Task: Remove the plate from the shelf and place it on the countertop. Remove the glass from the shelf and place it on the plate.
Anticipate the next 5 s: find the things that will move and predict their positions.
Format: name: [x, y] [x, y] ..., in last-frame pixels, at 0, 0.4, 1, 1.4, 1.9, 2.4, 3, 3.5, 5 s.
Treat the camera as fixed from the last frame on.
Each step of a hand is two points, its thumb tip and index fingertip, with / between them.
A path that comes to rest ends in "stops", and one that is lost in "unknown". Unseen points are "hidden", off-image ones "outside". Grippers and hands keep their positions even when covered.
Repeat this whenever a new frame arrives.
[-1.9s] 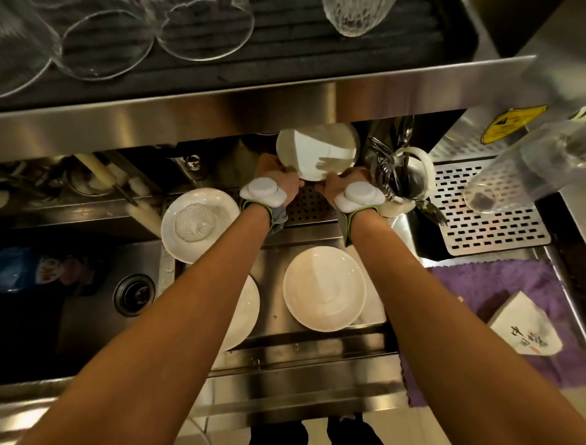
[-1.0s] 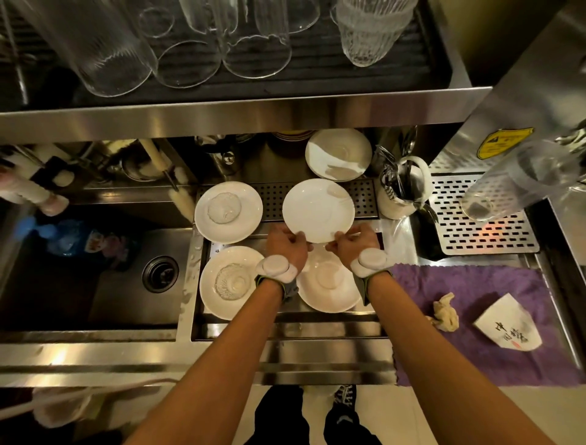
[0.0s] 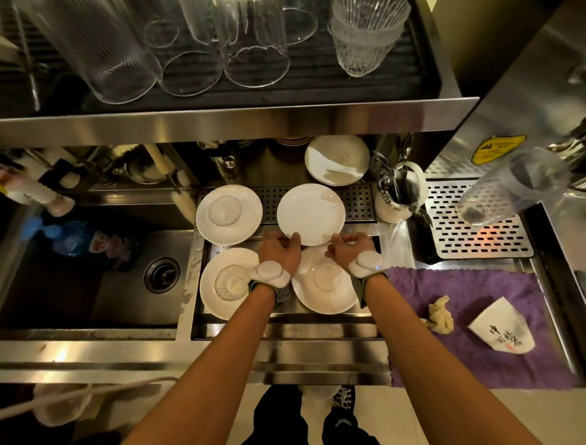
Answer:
small ribbed glass cup: [368, 23] [368, 23] [368, 23] [368, 23] [365, 22] [366, 16] outside [397, 116] [328, 276]
left hand: [298, 231]/[291, 237] [317, 232]/[302, 235] [340, 177]/[338, 177] [352, 38]/[336, 41] outside [342, 2]/[342, 18] outside [373, 101]/[366, 114] [314, 298]/[313, 278]
right hand: [331, 235]/[335, 241] [345, 230]/[344, 243] [396, 151]/[393, 168] [438, 24]/[430, 42] outside/[398, 14] outside/[404, 3] outside [444, 116]/[442, 111] [348, 273]/[346, 272]

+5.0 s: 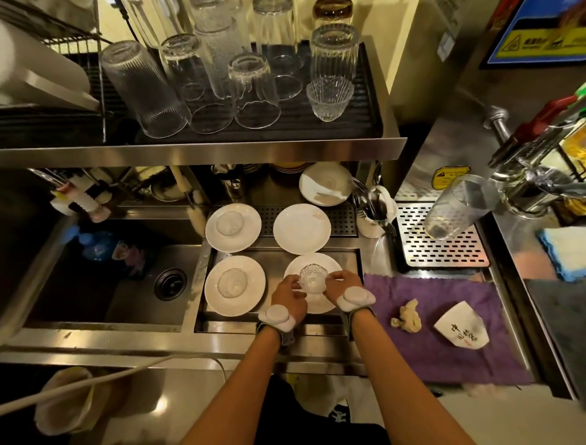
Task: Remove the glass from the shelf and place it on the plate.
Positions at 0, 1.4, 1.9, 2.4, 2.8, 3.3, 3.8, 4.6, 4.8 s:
small ribbed glass cup: [330, 98] [330, 98] [330, 98] [330, 98] [329, 95] [326, 100] [292, 171] [295, 213] [297, 217]
left hand: [300, 296]/[300, 280] [312, 195]/[313, 188] [309, 107]/[305, 102] [312, 90]/[307, 91] [308, 94]/[307, 94] [299, 98]/[299, 95] [266, 168]/[275, 160] [280, 217]/[284, 210] [285, 225]/[287, 216]
right hand: [330, 275]/[329, 276] [347, 204]/[339, 215] [368, 94]/[364, 99] [356, 88]/[347, 103] [345, 103]/[344, 95] [349, 104]/[343, 95] [318, 163]/[311, 161] [307, 217]/[308, 214] [309, 222]/[309, 219]

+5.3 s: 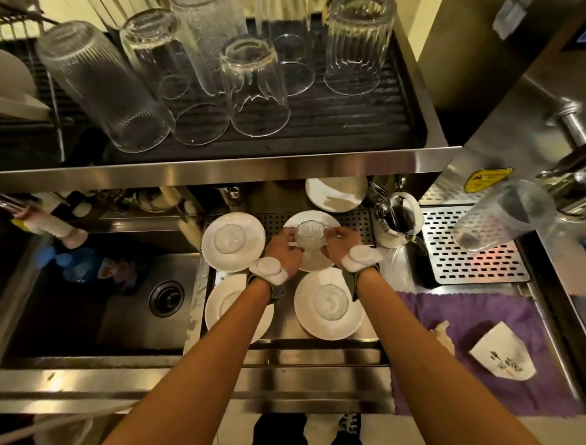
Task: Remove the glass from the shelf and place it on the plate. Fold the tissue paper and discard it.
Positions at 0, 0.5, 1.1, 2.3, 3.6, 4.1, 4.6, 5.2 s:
crumpled beige tissue: [443, 338] [443, 338] [443, 338] [443, 351] outside outside hidden hidden
left hand: [297, 253]/[298, 234] [293, 256]/[294, 237] [312, 277]/[316, 261] [429, 361]/[430, 346] outside outside outside [465, 386]/[457, 375]
right hand: [325, 229]/[322, 233] [326, 228]/[322, 239] [351, 249]/[344, 255] [448, 350]/[443, 347] outside outside outside/[383, 434] [520, 372]/[509, 361]

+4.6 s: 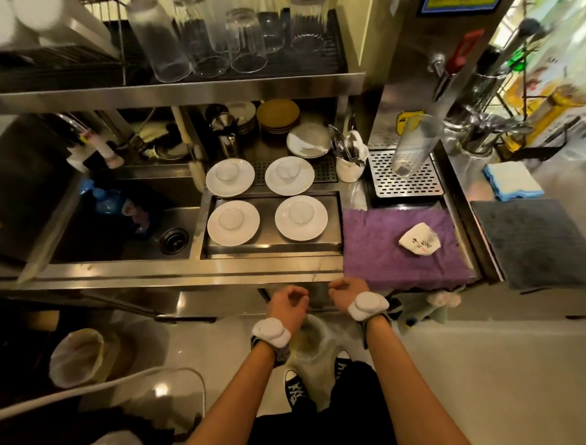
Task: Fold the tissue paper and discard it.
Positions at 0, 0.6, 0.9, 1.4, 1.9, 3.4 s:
white printed paper napkin: [419, 239] [419, 239] [415, 241] [413, 243] [394, 255] [296, 321]
left hand: [304, 298]/[307, 294] [380, 248]/[377, 245] [404, 239]/[394, 232] [401, 239]/[398, 235] [380, 250]/[380, 247] [278, 319]/[279, 317]
right hand: [333, 294]/[329, 291] [417, 238]/[413, 237] [431, 228]/[434, 229] [425, 239]/[428, 239] [404, 252]/[407, 250] [311, 310]/[317, 313]

